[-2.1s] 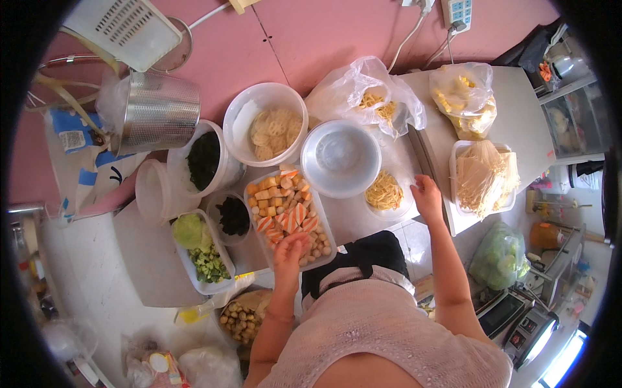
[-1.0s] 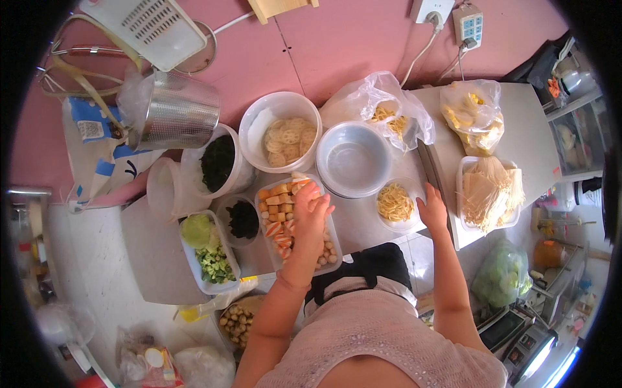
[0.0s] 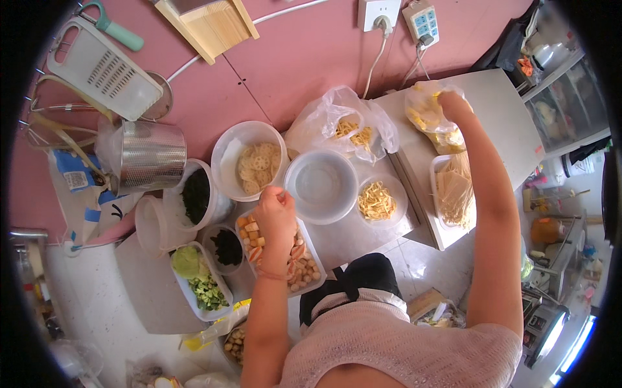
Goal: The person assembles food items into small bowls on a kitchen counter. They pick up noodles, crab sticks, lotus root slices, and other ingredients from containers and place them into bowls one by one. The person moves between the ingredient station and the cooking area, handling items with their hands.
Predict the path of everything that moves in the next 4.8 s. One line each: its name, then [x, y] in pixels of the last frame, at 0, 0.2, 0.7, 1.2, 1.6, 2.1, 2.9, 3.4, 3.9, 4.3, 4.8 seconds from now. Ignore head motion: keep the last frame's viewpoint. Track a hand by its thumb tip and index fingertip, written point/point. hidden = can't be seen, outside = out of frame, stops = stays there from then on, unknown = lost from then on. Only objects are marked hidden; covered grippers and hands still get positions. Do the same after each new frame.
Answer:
clear plastic bowl: [321, 186] [315, 188] [348, 247] [339, 246] stops
piece of yellow corn cob: hidden [426, 101] [419, 150] [368, 215] [334, 253] stops
piece of black fungus: hidden hidden hidden hidden hidden [232, 247] [226, 258] [239, 247] [253, 236] [254, 238] [244, 245]
left hand: [283, 195]/[277, 195] [283, 197]/[276, 197] [317, 263]/[309, 259] [301, 270]/[296, 264] [240, 274]/[234, 269] [241, 256]/[237, 247] [214, 257]/[218, 255] [252, 242]/[244, 242] [253, 245]/[245, 236] stops
right hand: [441, 104]/[435, 99] [432, 117]/[429, 112] [427, 154]/[420, 138] [311, 246]/[301, 236] [296, 245]/[285, 239] [323, 245]/[317, 237] [274, 243]/[274, 237] [271, 244]/[275, 235] [333, 242]/[329, 232] [287, 242]/[283, 235] [297, 252]/[292, 238]

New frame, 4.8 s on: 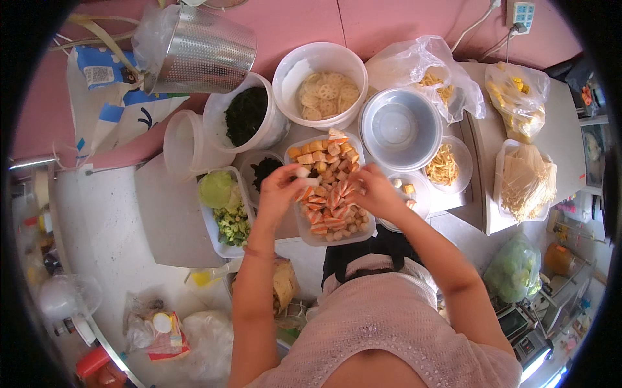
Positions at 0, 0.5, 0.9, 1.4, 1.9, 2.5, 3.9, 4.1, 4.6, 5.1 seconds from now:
lotus root slice: hidden hidden hidden [349, 122] [401, 206] [396, 205] hidden hidden hidden hidden
bunch of yellow noodles: hidden hidden hidden hidden hidden [440, 85] [398, 199] stops
bunch of yellow noodles: hidden hidden hidden hidden hidden hidden [438, 94] [437, 90] [454, 77] [502, 152]
piece of black fungus: [294, 176] [386, 206] [386, 206] [386, 206] [386, 206] [386, 206] hidden hidden hidden hidden
left hand: [304, 179]/[302, 166] [377, 199]/[371, 179] [304, 245]/[300, 235] [324, 206]/[316, 189] [394, 215]/[390, 199] [364, 233]/[359, 221] [352, 235]/[349, 223] [350, 239]/[347, 228] [353, 232]/[350, 221] [353, 236]/[350, 224]
right hand: [354, 195]/[352, 178] [347, 98]/[342, 87] [320, 97]/[316, 93] [346, 102]/[346, 102] [446, 108]/[443, 106] [436, 71]/[435, 67] [453, 102]/[449, 97] [443, 88]/[439, 84] [470, 61]/[465, 54] [546, 137]/[536, 123]

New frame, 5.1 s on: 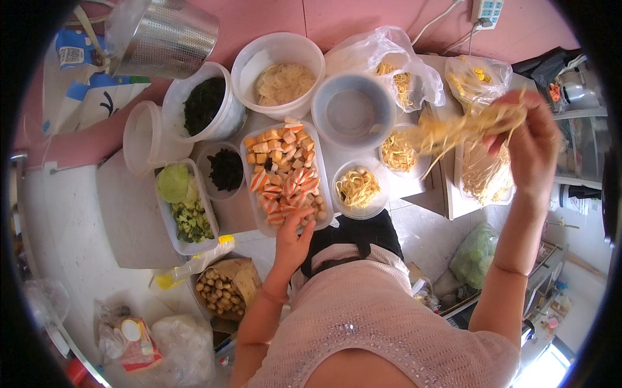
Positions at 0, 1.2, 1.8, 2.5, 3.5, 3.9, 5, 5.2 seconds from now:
clear plastic bowl: [403, 151] [403, 151] [403, 151] [403, 151] [403, 151] [403, 151] [498, 187] [490, 181]
clear plastic bowl: [360, 188] [360, 188] [360, 188] [364, 187] [361, 191] [361, 191] [458, 144] [469, 135]
white tray of enoki mushrooms and tofu sheets: [486, 172] [486, 172] [486, 172] [486, 172] [496, 165] [524, 145] stops
bunch of yellow noodles: [465, 127] [401, 191] [366, 187] [361, 187] [361, 187] [361, 187] [454, 142] [466, 134]
left hand: [313, 223]/[310, 211] [364, 199]/[365, 193] [355, 195]/[366, 179] [352, 194]/[355, 181] [336, 174]/[336, 167] [336, 175]/[335, 169] [430, 146]/[427, 142] [436, 153]/[432, 149]
right hand: [510, 112]/[499, 98] [442, 191]/[426, 191] [445, 71]/[435, 68] [416, 187]/[417, 187] [464, 194]/[459, 185] [512, 176]/[505, 169] [489, 212]/[482, 210] [472, 211]/[461, 216]

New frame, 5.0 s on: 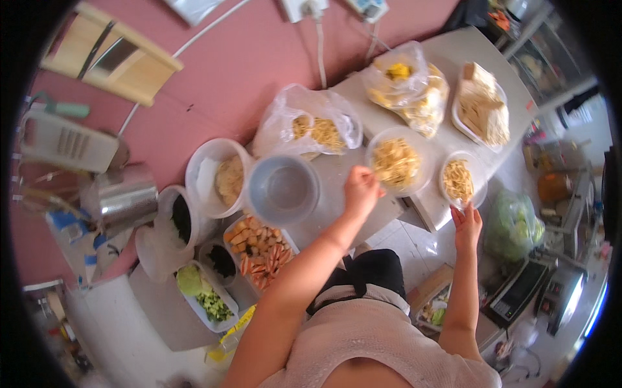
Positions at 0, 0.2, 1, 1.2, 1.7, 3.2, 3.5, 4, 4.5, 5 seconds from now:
clear plastic bowl: [463, 180] [450, 183] stops
clear plastic bowl: [398, 162] [408, 147] stops
clear plastic bowl: [283, 190] [283, 190] [283, 193] [280, 195] [342, 227] [367, 174] [358, 182] stops
clear plastic bowl: hidden hidden hidden hidden [295, 190] [336, 230] [323, 234] stops
piece of yellow corn cob: hidden hidden hidden [396, 67] [410, 93] [371, 182] stops
bunch of yellow noodles: [395, 162] [404, 148] stops
orange-striped crab stick: hidden hidden hidden hidden hidden hidden hidden hidden [302, 242] [347, 182]
orange-striped crab stick: hidden hidden hidden hidden hidden hidden hidden hidden [301, 261] [317, 230]
left hand: [376, 175]/[371, 174] [383, 181]/[379, 177] [260, 208]/[251, 208] [255, 204]/[248, 203] [327, 237]/[319, 238] [345, 192]/[333, 181] [313, 251]/[307, 241] [255, 267]/[243, 257] [279, 256]/[267, 244] [294, 254]/[287, 248]
right hand: [472, 202]/[465, 204] [452, 212]/[443, 222] [394, 72]/[391, 63] [396, 70]/[393, 64] [401, 91]/[397, 80] [364, 211]/[356, 185] [358, 205]/[351, 200] [281, 252]/[271, 249] [303, 253]/[299, 246] [340, 216]/[337, 204]

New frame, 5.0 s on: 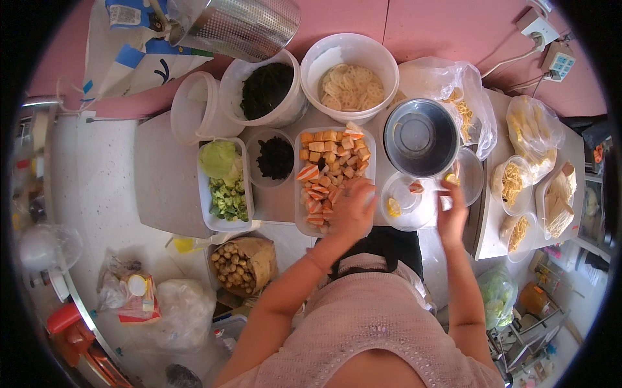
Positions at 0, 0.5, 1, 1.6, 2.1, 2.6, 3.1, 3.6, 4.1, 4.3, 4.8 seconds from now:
fish tofu cube: hidden hidden [447, 177] [461, 166] stops
left hand: [376, 199]/[373, 189] [318, 162]/[312, 150] [346, 152]/[347, 134] [350, 139]/[351, 130] [303, 188]/[302, 184] [316, 198]/[312, 182] [326, 198]/[324, 189] [328, 236]/[327, 224] [333, 238]/[334, 227] [332, 237]/[328, 229] [362, 219]/[358, 210]
right hand: [435, 194]/[440, 182] [360, 168]/[358, 162] [438, 182]/[451, 165] [360, 172]/[359, 167] [354, 168]/[354, 163] [371, 185]/[368, 175] [399, 217]/[404, 202] [360, 227]/[360, 223] [357, 225]/[358, 220] [359, 227]/[359, 221] [355, 229]/[355, 225]

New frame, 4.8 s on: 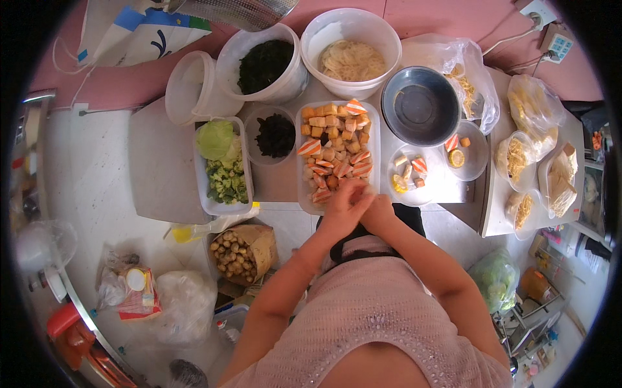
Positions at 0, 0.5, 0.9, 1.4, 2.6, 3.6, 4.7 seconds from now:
clump of black fungus: hidden hidden hidden hidden [276, 129] [421, 182] [400, 177]
left hand: [368, 195]/[363, 185] [305, 195]/[300, 187] [311, 197]/[308, 189] [305, 191]/[301, 183] [275, 127]/[273, 119] [419, 180]/[419, 166] [413, 181]/[410, 182]
right hand: [359, 207]/[359, 203] [374, 199]/[368, 199] [372, 194]/[366, 201] [356, 208]/[352, 204] [432, 178]/[429, 173] [417, 188]/[410, 183] [451, 180]/[445, 182]

